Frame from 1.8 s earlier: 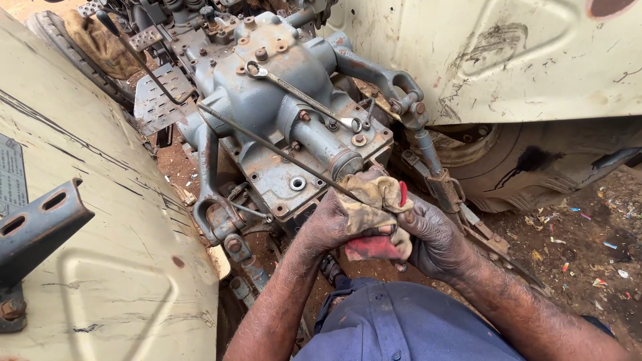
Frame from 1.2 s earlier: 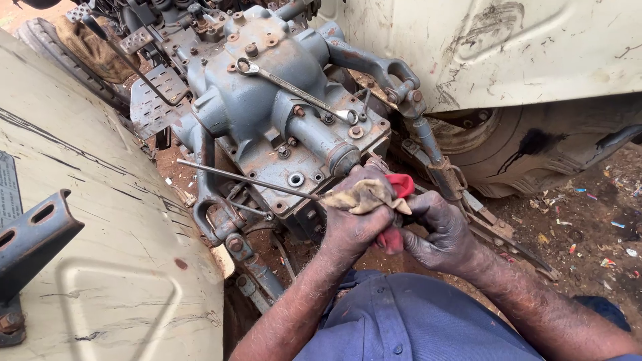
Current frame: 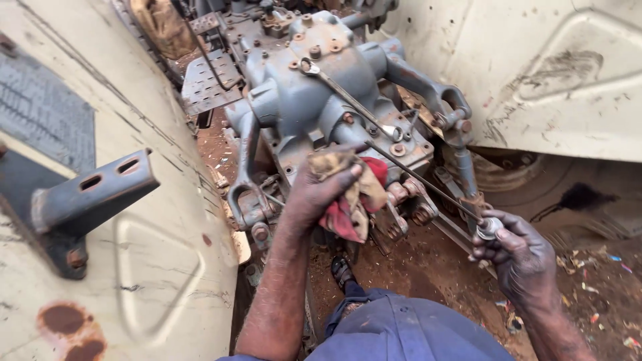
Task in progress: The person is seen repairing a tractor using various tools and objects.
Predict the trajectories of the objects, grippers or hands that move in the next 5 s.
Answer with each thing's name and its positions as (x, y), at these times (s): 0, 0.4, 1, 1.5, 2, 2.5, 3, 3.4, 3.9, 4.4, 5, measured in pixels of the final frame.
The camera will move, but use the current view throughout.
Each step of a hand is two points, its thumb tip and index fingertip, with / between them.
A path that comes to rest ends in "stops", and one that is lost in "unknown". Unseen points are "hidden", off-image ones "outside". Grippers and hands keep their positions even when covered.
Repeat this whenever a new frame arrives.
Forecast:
metal dipstick with threaded cap: (426, 183) (423, 196) (417, 194) (404, 176) (344, 166) (328, 176) (327, 182) (329, 177) (326, 181) stops
dirty tan and red rag: (349, 194) (356, 195) (350, 189) (311, 180) (315, 183) (312, 178) stops
left hand: (351, 167)/(353, 154) (362, 176)/(370, 163) (352, 168)/(366, 160) (308, 159)/(305, 158) (312, 185)/(304, 175) (309, 183)/(299, 172) stops
right hand: (501, 230)/(484, 216) (490, 235)/(482, 219) (481, 238)/(476, 224) (478, 178)/(480, 161) (365, 156)/(360, 132) (332, 183)/(320, 170) (327, 187)/(322, 178) (321, 188)/(332, 176) (330, 185)/(319, 177) (325, 188)/(318, 166) (325, 187)/(307, 162)

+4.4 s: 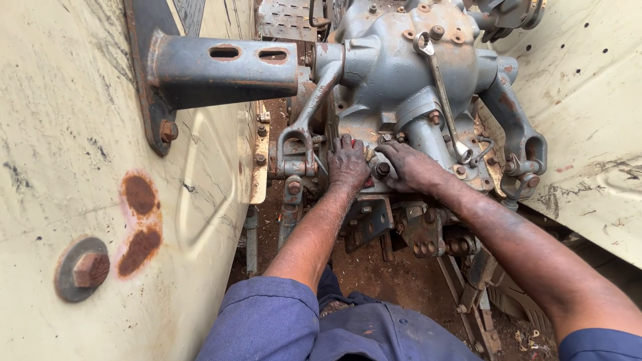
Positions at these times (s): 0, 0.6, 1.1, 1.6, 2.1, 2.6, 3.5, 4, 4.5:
right hand: (382, 175)/(384, 150) (382, 174)/(376, 142) stops

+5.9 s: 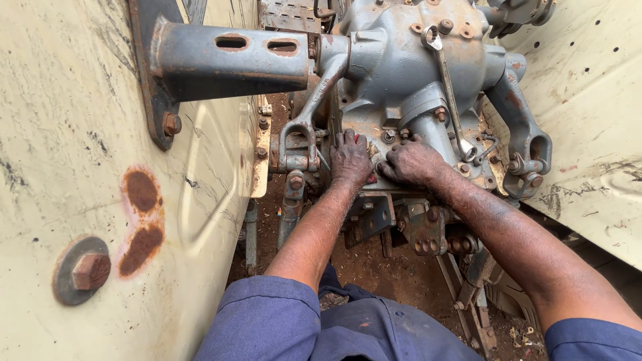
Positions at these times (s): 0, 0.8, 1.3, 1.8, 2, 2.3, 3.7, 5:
dirty tan and red rag: (371, 155) (371, 155) (370, 155) (369, 155) (369, 155) (368, 154) (370, 185) hidden
left hand: (365, 157)/(359, 141) (365, 158)/(359, 142) (363, 158)/(358, 142) (362, 157)/(358, 143) (365, 158)/(358, 143) (364, 157)/(358, 142) (379, 175)/(388, 162) (362, 157)/(363, 146)
right hand: (380, 170)/(395, 157) (381, 167)/(394, 156) (384, 170)/(393, 157) (379, 169)/(395, 161) (377, 171)/(397, 163) (377, 170)/(399, 165) (418, 155)/(424, 152) (374, 169)/(391, 165)

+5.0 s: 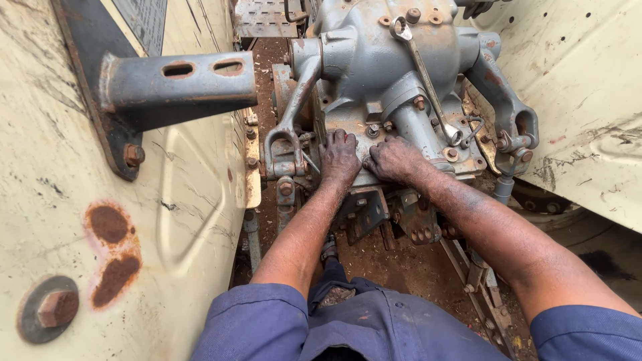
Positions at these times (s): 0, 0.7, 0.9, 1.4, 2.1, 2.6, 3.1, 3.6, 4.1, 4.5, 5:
metal dipstick with threaded cap: (368, 162) (365, 161) (362, 159) (361, 150) (362, 152) (360, 153) (364, 155) (366, 154) (368, 158) stops
right hand: (364, 166)/(380, 160) (361, 162)/(378, 160) (363, 154)/(380, 162) (370, 153)/(380, 159) (371, 151)/(378, 156) (371, 157)/(378, 159) (372, 164)/(372, 153) (369, 163)/(366, 150) stops

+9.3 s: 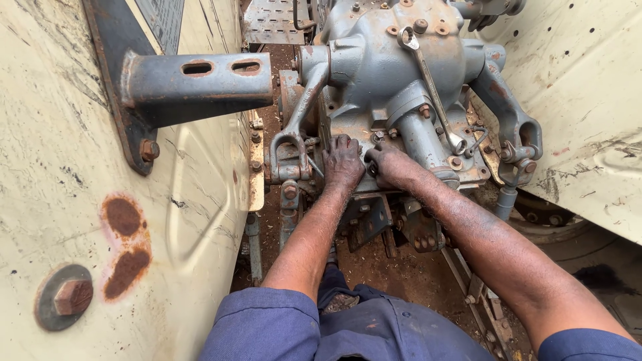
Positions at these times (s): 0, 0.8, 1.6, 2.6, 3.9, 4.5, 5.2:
right hand: (378, 172)/(372, 159) (373, 172)/(378, 163) (386, 165)/(379, 151) (375, 168)/(380, 166) (376, 171)/(375, 147) (376, 171)/(373, 140) (378, 169)/(367, 146)

